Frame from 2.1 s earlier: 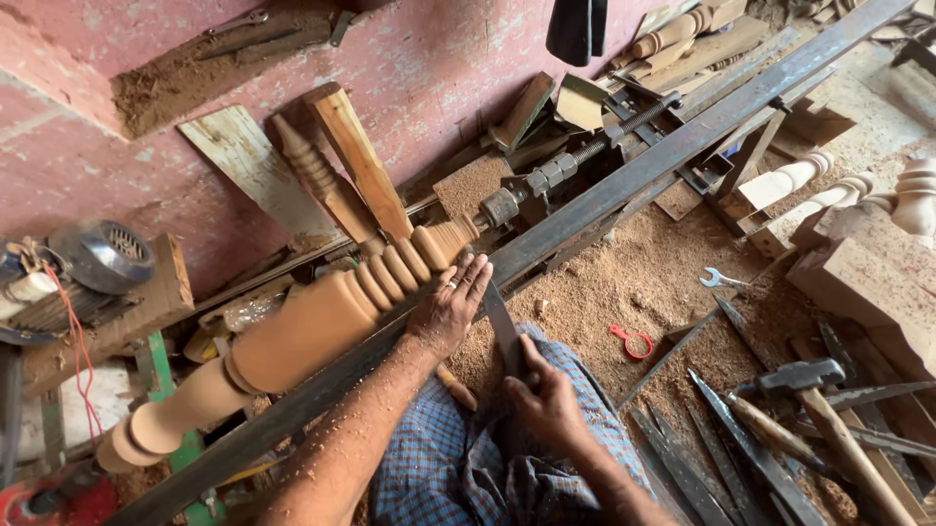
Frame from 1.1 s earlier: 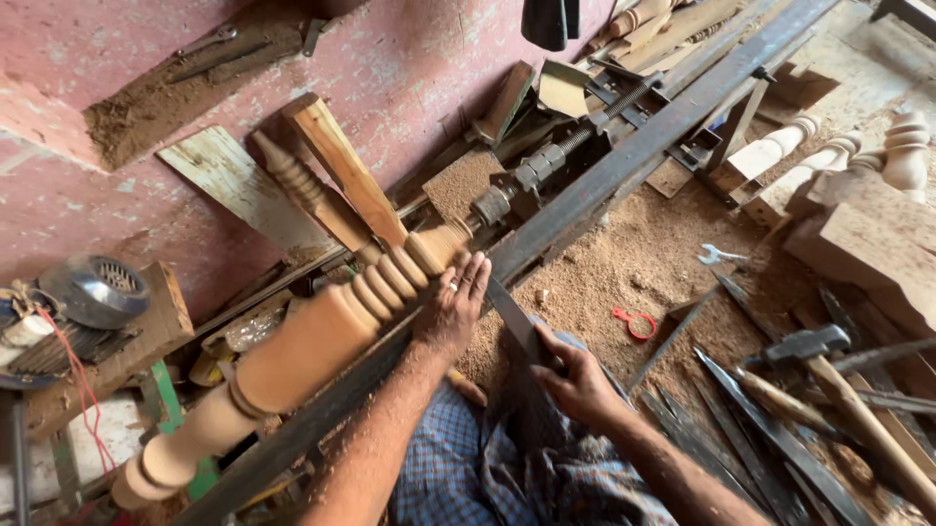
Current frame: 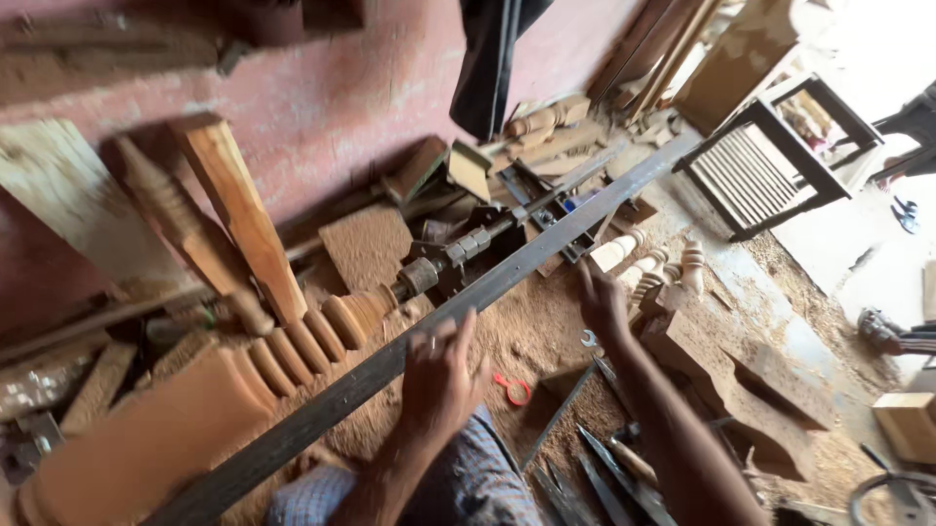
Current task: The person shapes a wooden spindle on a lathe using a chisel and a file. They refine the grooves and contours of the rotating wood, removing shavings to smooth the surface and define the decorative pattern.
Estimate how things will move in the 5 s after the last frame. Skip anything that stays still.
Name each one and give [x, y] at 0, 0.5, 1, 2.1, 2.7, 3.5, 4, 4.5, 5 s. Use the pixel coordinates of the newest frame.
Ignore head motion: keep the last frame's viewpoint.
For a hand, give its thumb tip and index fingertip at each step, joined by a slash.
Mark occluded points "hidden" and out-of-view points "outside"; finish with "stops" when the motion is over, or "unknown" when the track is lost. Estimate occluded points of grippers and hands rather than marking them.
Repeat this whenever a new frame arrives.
metal tailstock screw with crank handle: [544, 199] [544, 200] [546, 180] [573, 211] [533, 203] [555, 203] [550, 190] [542, 191] [535, 192]
left hand: [485, 353]/[462, 312] [464, 275]/[461, 266] [456, 267]/[452, 247] [468, 273]/[452, 250] [477, 289]/[462, 273] [489, 231]/[473, 268] [493, 261]/[476, 297] [497, 316]/[479, 294] [455, 409]/[451, 411]
right hand: [580, 269]/[576, 291] [493, 164]/[500, 165] [555, 176]/[566, 190] [604, 242]/[609, 261] [487, 172]/[505, 180] [589, 216]/[595, 227] [588, 173]/[590, 202] [532, 178]/[530, 188] [499, 383]/[501, 379]

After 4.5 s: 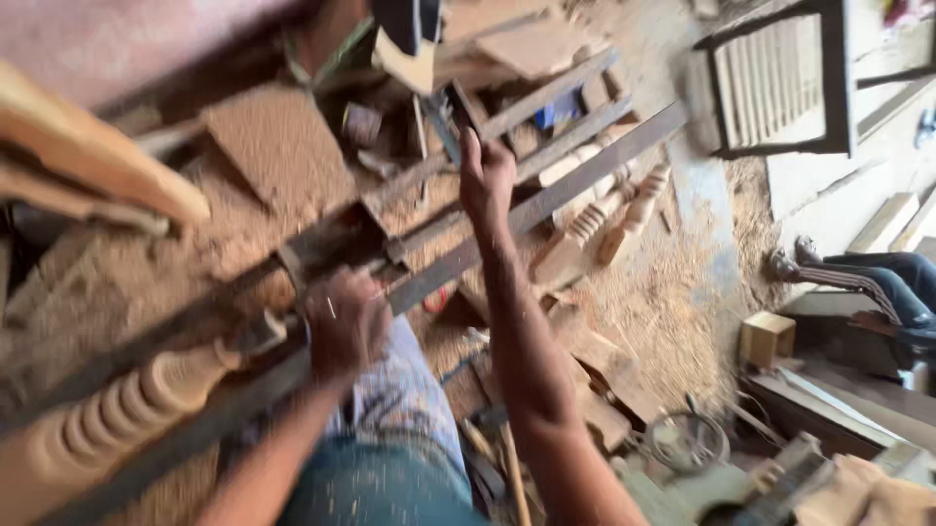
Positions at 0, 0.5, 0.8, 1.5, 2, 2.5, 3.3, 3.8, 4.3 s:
flat steel turning chisel: hidden hidden hidden [480, 457] [480, 457] [477, 437] [449, 432] [331, 405] [335, 398]
left hand: [389, 349]/[373, 317] [338, 406]/[336, 399] [319, 395]/[321, 390] [299, 384]/[313, 374] [258, 511]/[269, 498] [288, 497]/[298, 496] outside/[387, 502] [298, 453]/[320, 455] [255, 448]/[273, 437]
right hand: [473, 159]/[469, 165] [381, 404]/[386, 396] [329, 462]/[323, 444] [420, 461]/[434, 444] outside/[491, 520] [477, 507]/[493, 495] [462, 499]/[445, 481] [371, 497]/[365, 447] [369, 468]/[360, 427]

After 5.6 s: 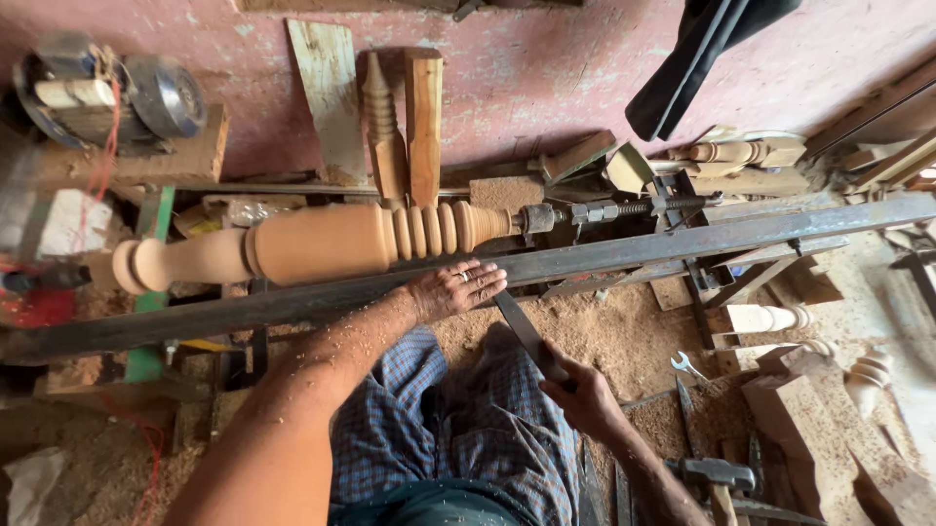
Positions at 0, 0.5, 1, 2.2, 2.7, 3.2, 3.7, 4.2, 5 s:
right hand: [545, 388]/[551, 344] [539, 379]/[550, 344] [545, 378]/[552, 344] [555, 382]/[561, 350] [564, 371]/[561, 343] [539, 389]/[545, 358] [572, 370]/[564, 344] [566, 376]/[563, 342] [564, 366]/[560, 330]

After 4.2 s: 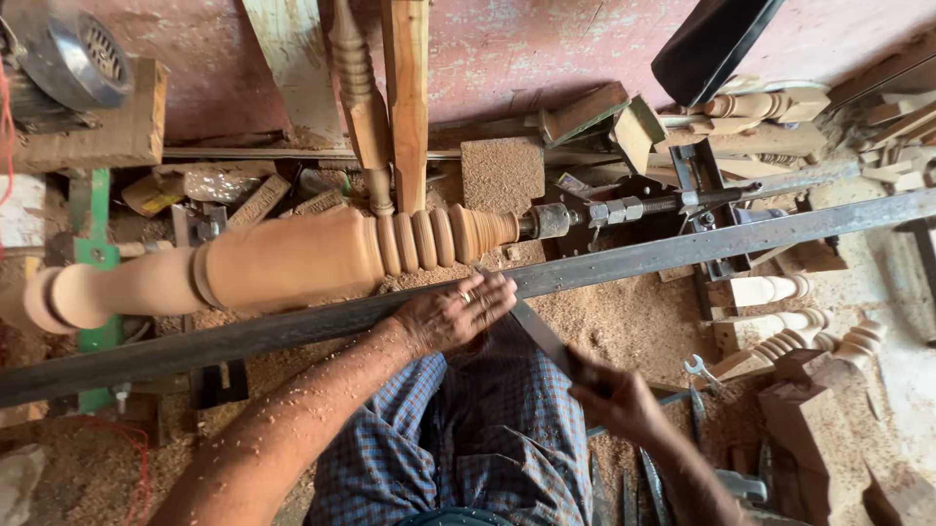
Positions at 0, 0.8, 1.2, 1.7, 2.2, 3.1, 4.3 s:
flat steel turning chisel: [538, 332] [539, 330] [523, 335] [488, 341] [520, 330] [505, 335] [517, 326]
left hand: [480, 311]/[509, 288] [476, 309]/[500, 285] [468, 303]/[491, 278] [460, 296]/[490, 277] [463, 296]/[497, 282] [461, 295]/[494, 279] [462, 290]/[495, 274]
right hand: [574, 394]/[570, 353] [572, 382]/[566, 338] [544, 396]/[543, 369] [484, 412]/[509, 371] [541, 390]/[539, 350] [516, 400]/[526, 355] [541, 389]/[539, 363]

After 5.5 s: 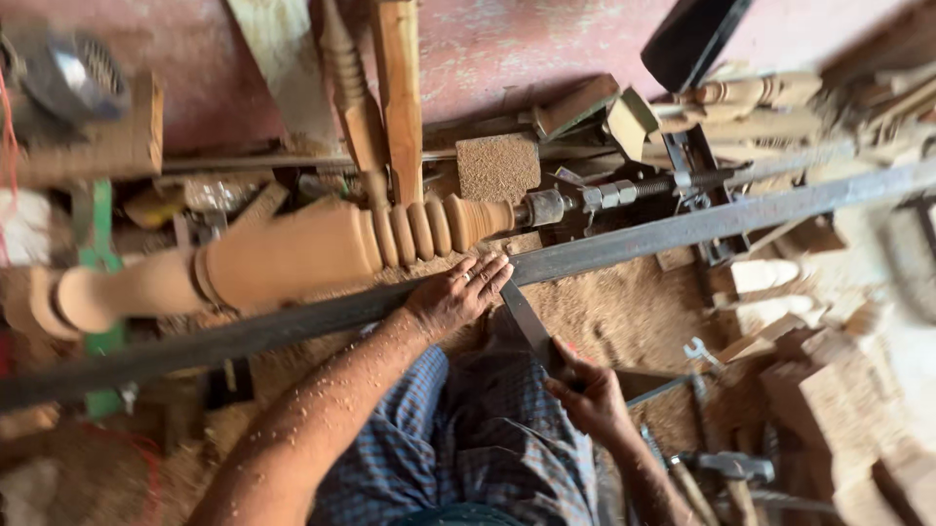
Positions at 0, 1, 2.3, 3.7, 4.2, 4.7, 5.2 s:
left hand: [496, 300]/[508, 266] [489, 298]/[513, 267] [490, 297]/[512, 260] [494, 298]/[517, 265] [492, 296]/[516, 261] [486, 287]/[503, 254] [471, 285]/[496, 257]
right hand: [548, 385]/[550, 354] [527, 397]/[542, 359] [528, 397]/[542, 358] [558, 387]/[563, 351] [540, 395]/[555, 353] [524, 384]/[529, 379] [522, 389]/[531, 354]

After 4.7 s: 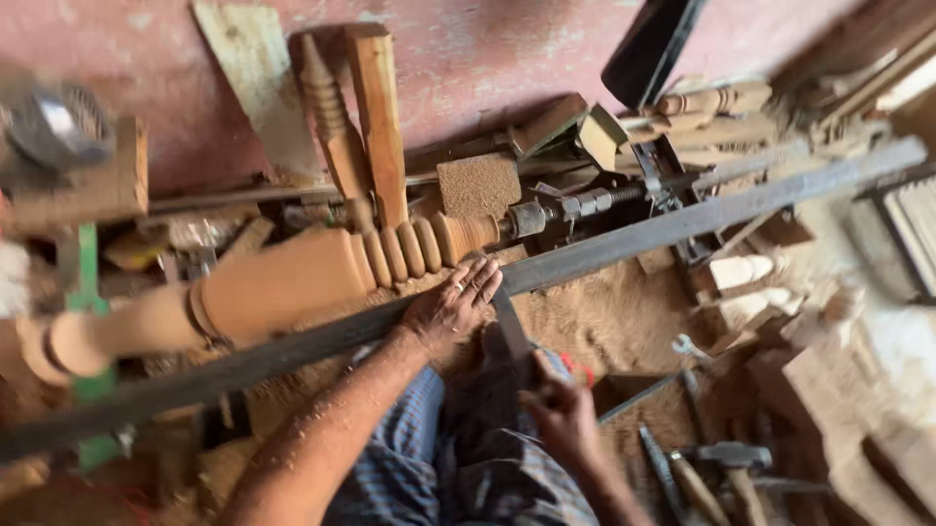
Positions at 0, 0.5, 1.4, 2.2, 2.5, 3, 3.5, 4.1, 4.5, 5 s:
flat steel turning chisel: [513, 330] [508, 336] [499, 337] [492, 340] [508, 333] [515, 334] [517, 334] [513, 344] [492, 348] [528, 331]
left hand: [481, 300]/[495, 268] [465, 300]/[489, 271] [448, 301]/[475, 271] [449, 307]/[482, 281] [465, 300]/[488, 277] [477, 302]/[500, 280] stops
right hand: [522, 395]/[526, 390] [520, 400]/[527, 365] [515, 396]/[522, 354] [490, 398]/[516, 355] [520, 394]/[533, 351] [528, 400]/[537, 362] [527, 397]/[537, 357] [521, 404]/[533, 363] [483, 408]/[510, 369] [554, 387]/[554, 347]

